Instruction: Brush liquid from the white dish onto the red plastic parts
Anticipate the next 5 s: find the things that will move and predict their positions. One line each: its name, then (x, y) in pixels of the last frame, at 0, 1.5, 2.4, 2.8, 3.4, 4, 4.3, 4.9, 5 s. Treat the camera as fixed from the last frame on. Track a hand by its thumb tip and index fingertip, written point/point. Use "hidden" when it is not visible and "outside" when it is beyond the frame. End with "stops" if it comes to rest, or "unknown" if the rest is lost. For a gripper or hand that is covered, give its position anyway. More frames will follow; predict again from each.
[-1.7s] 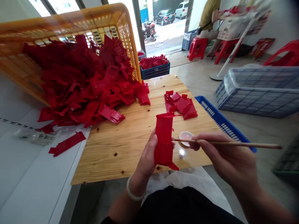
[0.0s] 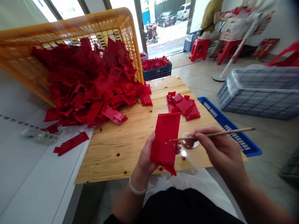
thin wooden brush: (213, 134) (227, 139) (208, 133) (208, 132) (230, 131) (212, 140) (208, 138) (206, 133) (207, 133)
red plastic part: (166, 142) (180, 121) stops
red plastic part: (145, 96) (144, 99) (134, 134) (137, 134) (164, 139) (166, 143) stops
left hand: (154, 131)/(174, 136) (153, 109)/(149, 105) (140, 134)/(134, 126) (138, 131)/(140, 130) (152, 129)/(172, 136) (155, 136)/(171, 141) unknown
right hand: (196, 135)/(193, 135) (211, 138)/(210, 134) (200, 133)/(201, 135) (200, 132)/(200, 134) (217, 130)/(213, 129) (189, 141)/(187, 140) (185, 140)/(184, 139) (193, 133)/(190, 134) (193, 133)/(191, 135)

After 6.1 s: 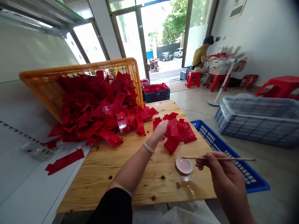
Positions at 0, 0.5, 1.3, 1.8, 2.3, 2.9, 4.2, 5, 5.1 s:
thin wooden brush: (218, 159) (220, 164) (230, 166) (200, 159) (201, 162) (199, 169) (184, 156) (210, 156) (215, 156)
red plastic part: (157, 124) (159, 128) (174, 123) (150, 148) (152, 155) (153, 161) (151, 162) (175, 138) (178, 138)
right hand: (209, 156)/(206, 155) (212, 162)/(209, 161) (220, 162)/(216, 163) (192, 158)/(194, 160) (193, 162)/(195, 165) (182, 169)/(175, 163) (176, 155)/(175, 155) (200, 153)/(199, 151) (206, 155)/(204, 153)

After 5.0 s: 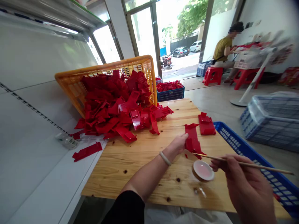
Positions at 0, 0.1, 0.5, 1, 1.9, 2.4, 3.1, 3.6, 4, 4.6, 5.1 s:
thin wooden brush: (242, 164) (249, 165) (228, 169) (224, 167) (242, 166) (223, 172) (213, 168) (215, 170) (214, 166) (219, 179) (215, 192)
red plastic part: (193, 139) (197, 139) (200, 134) stops
red plastic part: (154, 124) (154, 124) (156, 125) (156, 154) (159, 157) (171, 174) (173, 175) stops
left hand: (190, 134)/(195, 136) (193, 133)/(195, 132) (154, 122)/(148, 115) (153, 147)/(154, 145) (156, 146)/(168, 153) (160, 157)/(183, 170) (163, 157)/(180, 165) (162, 157)/(178, 165) (163, 157)/(181, 166) (165, 156)/(177, 160) (166, 156)/(178, 160)
right hand: (228, 158)/(225, 156) (237, 161)/(232, 159) (220, 167)/(218, 168) (215, 164)/(215, 167) (228, 162)/(227, 163) (207, 167)/(204, 165) (199, 163)/(197, 165) (201, 164)/(198, 165) (200, 161)/(199, 163) (195, 172)/(192, 167) (195, 180)/(187, 173)

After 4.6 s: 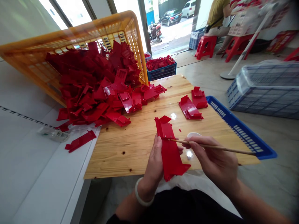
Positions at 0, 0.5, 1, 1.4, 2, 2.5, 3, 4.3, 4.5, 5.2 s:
thin wooden brush: (213, 147) (209, 158) (211, 159) (238, 152) (225, 142) (219, 136) (214, 136) (219, 142) (210, 141) (205, 150)
red plastic part: (171, 149) (170, 149) (173, 147) (170, 114) (180, 106) stops
red plastic part: (149, 93) (149, 93) (149, 93) (149, 93) (149, 87) (146, 93) (154, 127) (169, 146) stops
left hand: (160, 134)/(171, 136) (160, 134)/(172, 136) (165, 132)/(174, 135) (171, 104)/(174, 109) (161, 87)/(157, 85) (149, 93)/(148, 87) (149, 123)/(161, 122) (156, 136)/(178, 144) (158, 138)/(170, 135) (157, 135)/(177, 143)
right hand: (189, 144)/(186, 140) (190, 151)/(182, 146) (194, 152)/(187, 147) (217, 147)/(214, 141) unknown

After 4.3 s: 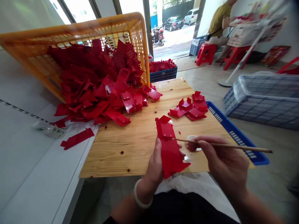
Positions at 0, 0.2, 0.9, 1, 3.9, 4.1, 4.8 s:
thin wooden brush: (221, 145) (213, 143) (207, 152) (212, 151) (237, 141) (220, 141) (215, 142)
red plastic part: (153, 93) (153, 93) (153, 93) (153, 93) (154, 108) (148, 127) (151, 132)
left hand: (158, 137)/(179, 145) (160, 139)/(171, 137) (159, 135)/(178, 144) (157, 135)/(180, 146) (150, 107)/(149, 106) (144, 125)/(143, 120) (152, 126)/(148, 119)
right hand: (198, 141)/(194, 139) (191, 141)/(189, 139) (186, 148)/(182, 144) (189, 147)/(185, 143) (223, 140)/(220, 142) (212, 139)/(210, 141) (207, 142)/(205, 145)

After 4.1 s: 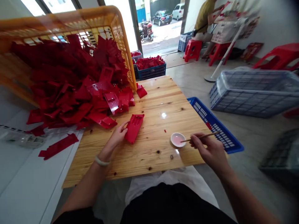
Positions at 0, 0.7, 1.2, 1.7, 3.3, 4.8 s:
thin wooden brush: (199, 138) (194, 139) (208, 132) (182, 139) (176, 150) hidden
red plastic part: (134, 128) (135, 133) (141, 147) (147, 153) (150, 152) (167, 113)
left hand: (130, 127)/(130, 121) (136, 128)/(133, 120) (135, 133)/(153, 138) (138, 138)/(160, 141) (138, 139)/(142, 131) (72, 126)/(67, 125)
right hand: (191, 136)/(190, 138) (187, 140)/(186, 142) (194, 130)/(194, 131) (169, 137)/(168, 139) (161, 148)/(157, 148) unknown

